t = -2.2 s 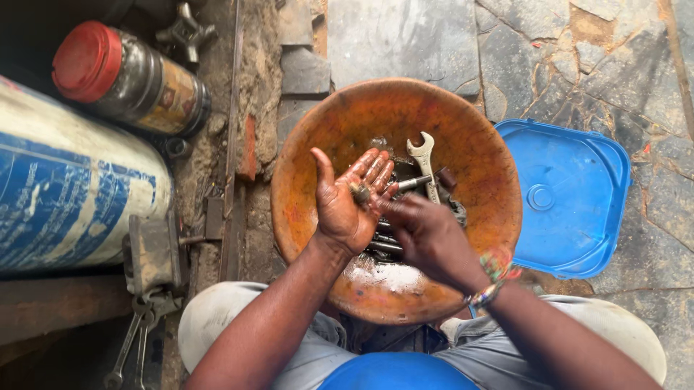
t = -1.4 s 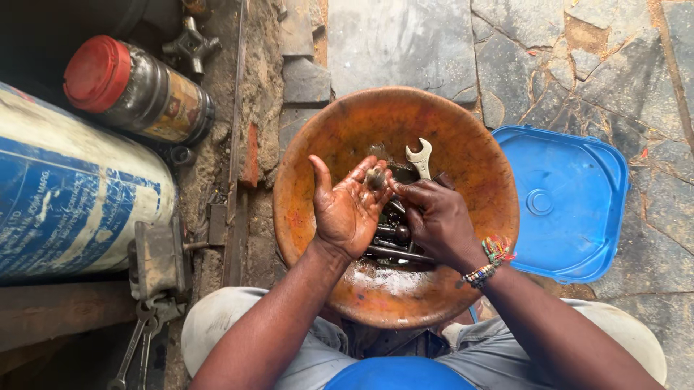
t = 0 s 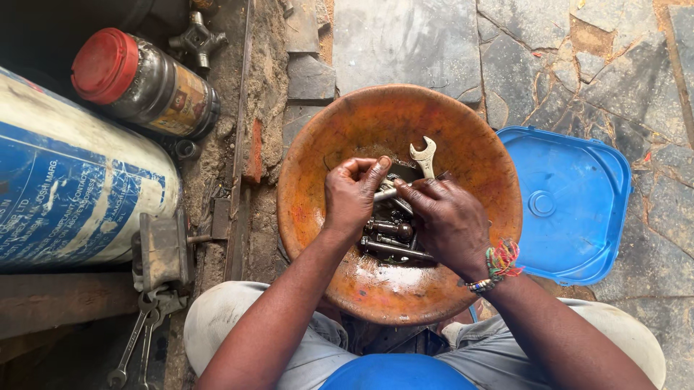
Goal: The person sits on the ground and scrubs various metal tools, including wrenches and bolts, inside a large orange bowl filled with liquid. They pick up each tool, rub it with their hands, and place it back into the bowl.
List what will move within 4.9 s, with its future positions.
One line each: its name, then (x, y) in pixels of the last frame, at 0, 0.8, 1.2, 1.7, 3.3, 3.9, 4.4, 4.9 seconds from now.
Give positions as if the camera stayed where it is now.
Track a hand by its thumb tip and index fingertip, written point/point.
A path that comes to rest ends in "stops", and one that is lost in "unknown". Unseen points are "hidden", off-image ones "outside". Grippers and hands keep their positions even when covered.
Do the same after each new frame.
long steel bolt: (385, 194) (385, 194) (384, 195) (384, 196) (347, 193) (333, 212) (356, 195) (355, 203)
dirty toothbrush: (406, 187) (424, 200) (396, 243) stops
left hand: (388, 164)/(383, 169) (358, 143)/(352, 139) (411, 187)/(400, 176) (397, 200)/(392, 187) (386, 192)/(385, 183) (389, 195)/(392, 185) (417, 166)/(418, 156) (412, 171)/(408, 169)
right hand: (416, 214)/(398, 185) (427, 210)/(419, 207) (409, 211)/(405, 184) (448, 174)/(436, 159) (439, 186)/(430, 174) (444, 183)/(430, 168) unknown

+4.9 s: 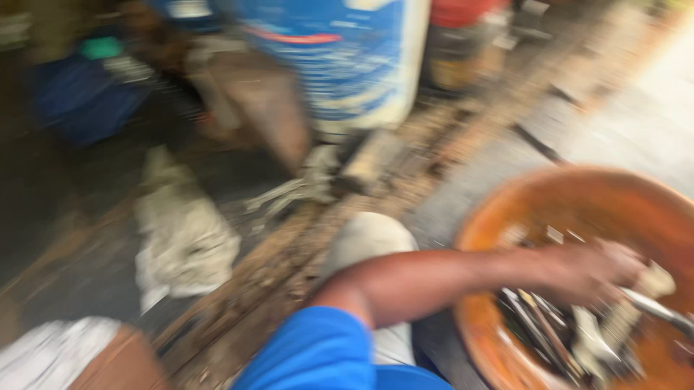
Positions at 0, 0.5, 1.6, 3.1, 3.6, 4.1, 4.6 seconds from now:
long steel bolt: (620, 290) (605, 295) (624, 279) (672, 330) (673, 337) stops
small hex nut: (663, 323) (675, 319) hidden (625, 280) (615, 284) (617, 279) (620, 284)
left hand: (621, 295)/(616, 288) (613, 304)/(619, 298) (615, 288)/(617, 281) (643, 261)/(639, 261) (628, 288)/(612, 279) (622, 249)/(610, 257) (622, 286)/(621, 273)
right hand: (673, 304)/(674, 287) outside (599, 317)/(606, 289) (676, 355)/outside stops

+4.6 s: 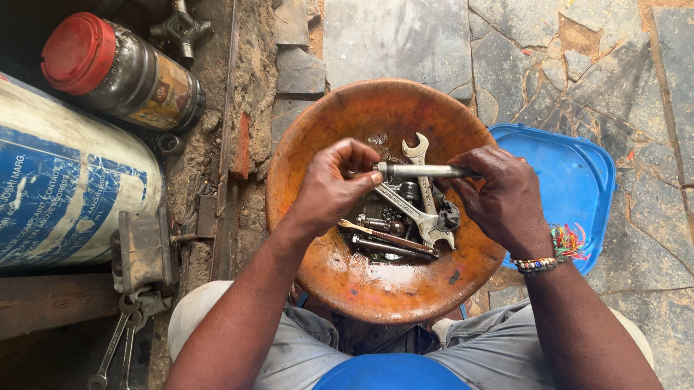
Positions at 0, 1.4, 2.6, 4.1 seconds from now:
left hand: (381, 173)/(377, 162) (383, 180)/(382, 158) (380, 167)/(370, 163) (395, 178)/(385, 148)

